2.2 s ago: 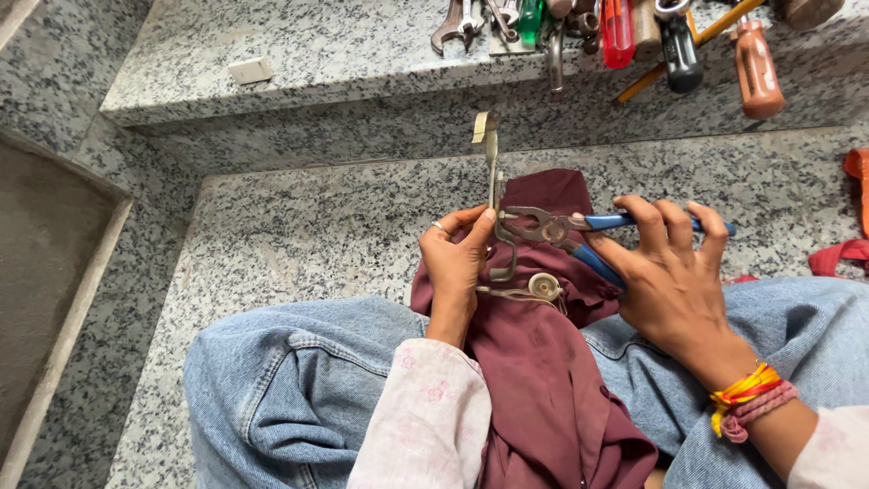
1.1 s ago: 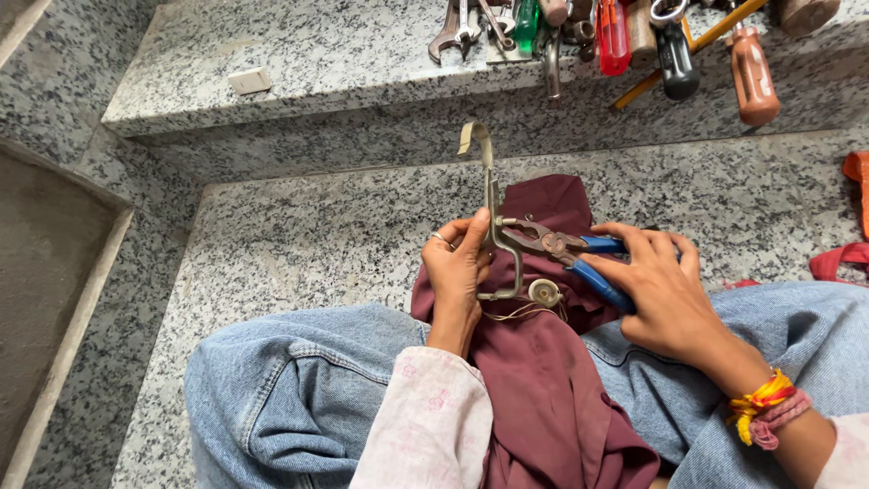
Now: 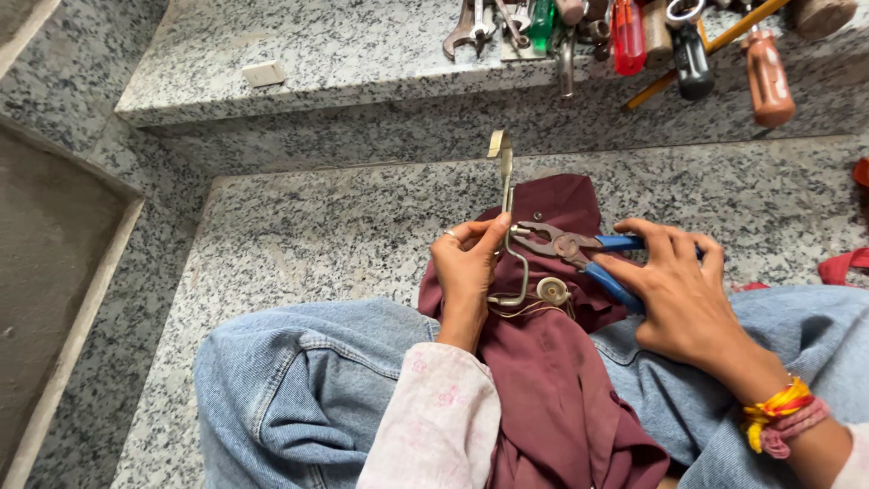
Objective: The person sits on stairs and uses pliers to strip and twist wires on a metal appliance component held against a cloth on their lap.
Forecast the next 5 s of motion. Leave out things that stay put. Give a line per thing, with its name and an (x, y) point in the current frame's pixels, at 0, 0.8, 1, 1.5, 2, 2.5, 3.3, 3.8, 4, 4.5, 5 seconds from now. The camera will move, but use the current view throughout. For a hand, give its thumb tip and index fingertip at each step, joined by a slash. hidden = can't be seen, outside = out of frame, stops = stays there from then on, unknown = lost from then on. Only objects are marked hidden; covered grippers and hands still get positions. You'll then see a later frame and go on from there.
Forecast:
bent metal appliance bracket with wires: (508, 216) (500, 210) (510, 214) (498, 215) (498, 213) (506, 212) (499, 216) (498, 213) stops
left hand: (503, 217)/(501, 226) (497, 212)/(496, 215) (507, 217)/(504, 216) (496, 215)/(493, 225) (494, 216)/(492, 219) (504, 218)/(500, 216) (495, 218)/(492, 222) (496, 216)/(492, 218) stops
right hand: (642, 314)/(596, 256) (644, 321)/(592, 260) (642, 318)/(590, 266) (642, 264)/(595, 238) (644, 325)/(590, 261) (631, 324)/(585, 269) (631, 287)/(612, 262) (639, 282)/(618, 262) (628, 281)/(615, 265) (625, 283)/(607, 264) (627, 286)/(606, 268)

